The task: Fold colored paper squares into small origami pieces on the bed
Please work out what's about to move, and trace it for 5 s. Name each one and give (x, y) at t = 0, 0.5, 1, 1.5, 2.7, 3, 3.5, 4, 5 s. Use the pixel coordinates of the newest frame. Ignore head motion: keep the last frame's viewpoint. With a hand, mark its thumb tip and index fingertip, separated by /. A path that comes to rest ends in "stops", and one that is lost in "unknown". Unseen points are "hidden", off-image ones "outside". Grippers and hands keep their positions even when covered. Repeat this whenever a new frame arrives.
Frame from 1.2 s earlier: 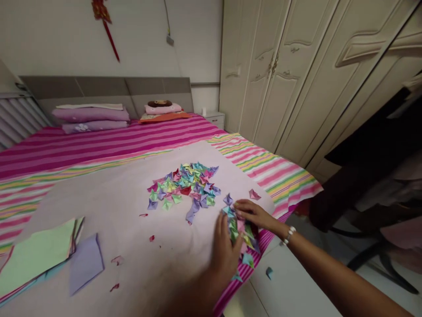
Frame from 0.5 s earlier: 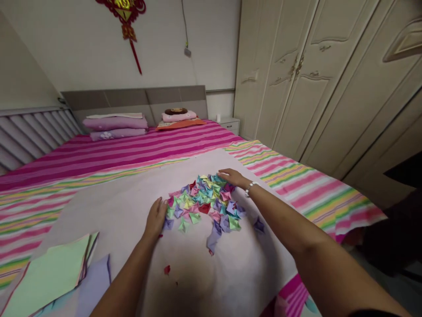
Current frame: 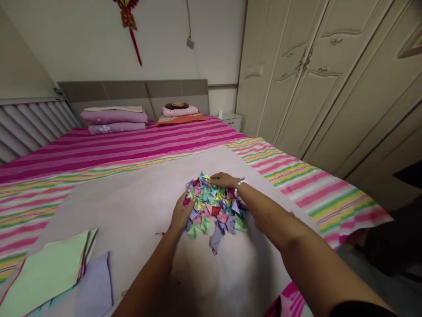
large pile of colorful origami pieces: (212, 207) (290, 293) outside stops
small cluster of pastel origami pieces: hidden (202, 186) (202, 186) (204, 184) (220, 285) outside hidden hidden hidden
left hand: (194, 197)/(189, 191) (261, 248)/(249, 227) (232, 210)/(230, 198) (205, 180)/(197, 174) (224, 290)/(228, 265) outside/(248, 284) outside outside/(283, 316) outside
right hand: (207, 182)/(209, 179) (249, 226)/(244, 218) (272, 203)/(267, 199) unknown

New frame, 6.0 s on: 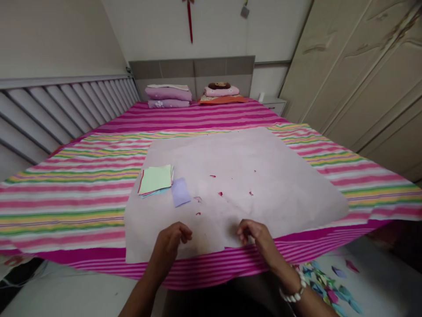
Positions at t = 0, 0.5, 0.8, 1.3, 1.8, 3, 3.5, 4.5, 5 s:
purple paper square: (181, 192) (181, 192) (181, 191) (197, 205) (206, 220) (217, 231) (207, 229) (205, 208) (200, 215)
left hand: (180, 227)/(189, 235) (187, 204)/(183, 206) (183, 203)/(182, 196) (185, 206)/(189, 202) (204, 219)/(206, 211) (196, 231)/(201, 229) (178, 201)/(192, 195) (183, 213)/(200, 208) (197, 212)/(198, 200)
right hand: (250, 225)/(239, 238) (244, 200)/(238, 224) (233, 206)/(230, 230) (220, 209)/(217, 212) (222, 213)/(221, 207) (236, 218)/(234, 219) (220, 224)/(224, 224) (218, 216)/(223, 218) (221, 233)/(216, 219)

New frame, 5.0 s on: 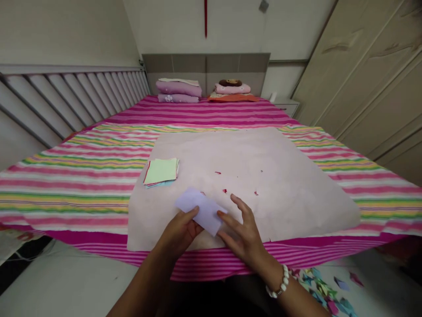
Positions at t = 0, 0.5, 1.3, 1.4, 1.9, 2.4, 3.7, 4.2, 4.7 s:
purple paper square: (202, 210) (203, 209) (215, 212) (215, 214) (218, 230) (207, 235) (214, 224) (211, 227) (211, 215)
left hand: (200, 206)/(202, 195) (212, 221)/(214, 216) (210, 224)/(204, 205) (210, 223)/(206, 206) (211, 224)/(210, 229) (204, 221)/(204, 235) (213, 221)/(205, 207) (205, 223)/(209, 213) (200, 206)/(210, 210)
right hand: (222, 229)/(219, 214) (214, 224)/(217, 224) (215, 221)/(212, 214) (215, 223)/(212, 216) (210, 224)/(214, 210) (225, 202)/(217, 207) (215, 220)/(211, 219) (215, 221)/(210, 216) (213, 223)/(216, 219)

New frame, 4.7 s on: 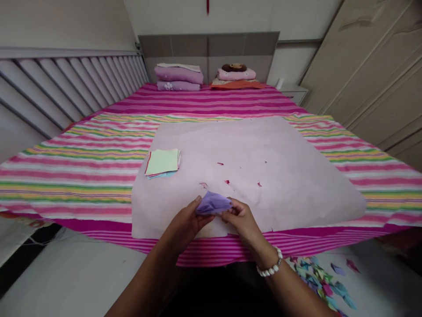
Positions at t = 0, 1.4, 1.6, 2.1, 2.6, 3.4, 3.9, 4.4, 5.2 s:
purple paper square: (214, 205) (213, 206) (212, 207) (212, 211) (211, 210) (214, 208) (216, 211) (214, 217) (217, 215)
left hand: (203, 196)/(212, 200) (209, 213)/(203, 198) (210, 215)/(211, 201) (211, 213)/(215, 206) (206, 220)/(220, 213) (211, 215)/(213, 205) (211, 213)/(214, 211) (210, 213)/(207, 215) (215, 217)/(208, 213)
right hand: (216, 213)/(218, 209) (215, 214)/(217, 215) (214, 214)/(216, 215) (214, 212)/(214, 217) (220, 209)/(216, 212) (215, 213)/(221, 213) (214, 215)/(216, 204) (216, 214)/(221, 218) (223, 205)/(221, 212)

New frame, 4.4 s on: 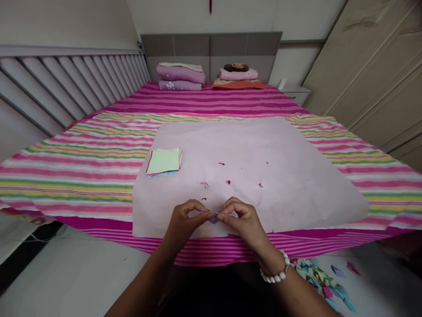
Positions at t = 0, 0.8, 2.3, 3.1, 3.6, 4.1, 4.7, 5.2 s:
purple paper square: (215, 217) (218, 215) (214, 206) (214, 203) (215, 203) (213, 205) (215, 205) (216, 208)
left hand: (211, 213)/(208, 214) (216, 217)/(209, 213) (211, 207)/(212, 199) (216, 211)/(211, 205) (214, 207)/(207, 193) (217, 203)/(214, 208) (214, 209)/(216, 205) (215, 210)/(216, 204)
right hand: (217, 214)/(222, 218) (224, 205)/(223, 212) (221, 206)/(217, 205) (222, 200)/(219, 202) (216, 207)/(222, 212) (210, 216)/(216, 219) (214, 212)/(217, 200) (219, 211)/(221, 207)

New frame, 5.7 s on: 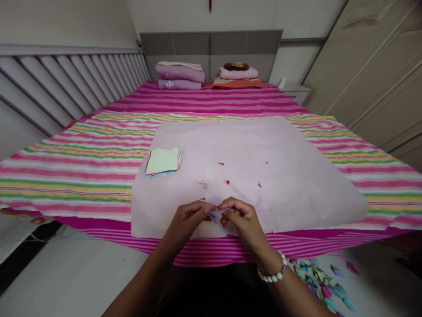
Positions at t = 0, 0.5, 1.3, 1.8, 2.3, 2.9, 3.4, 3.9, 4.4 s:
right hand: (222, 211)/(220, 209) (216, 210)/(219, 210) (219, 211)/(220, 205) (218, 209)/(216, 210) (219, 208)/(224, 211) (220, 203)/(221, 211) (220, 206)/(218, 207) stops

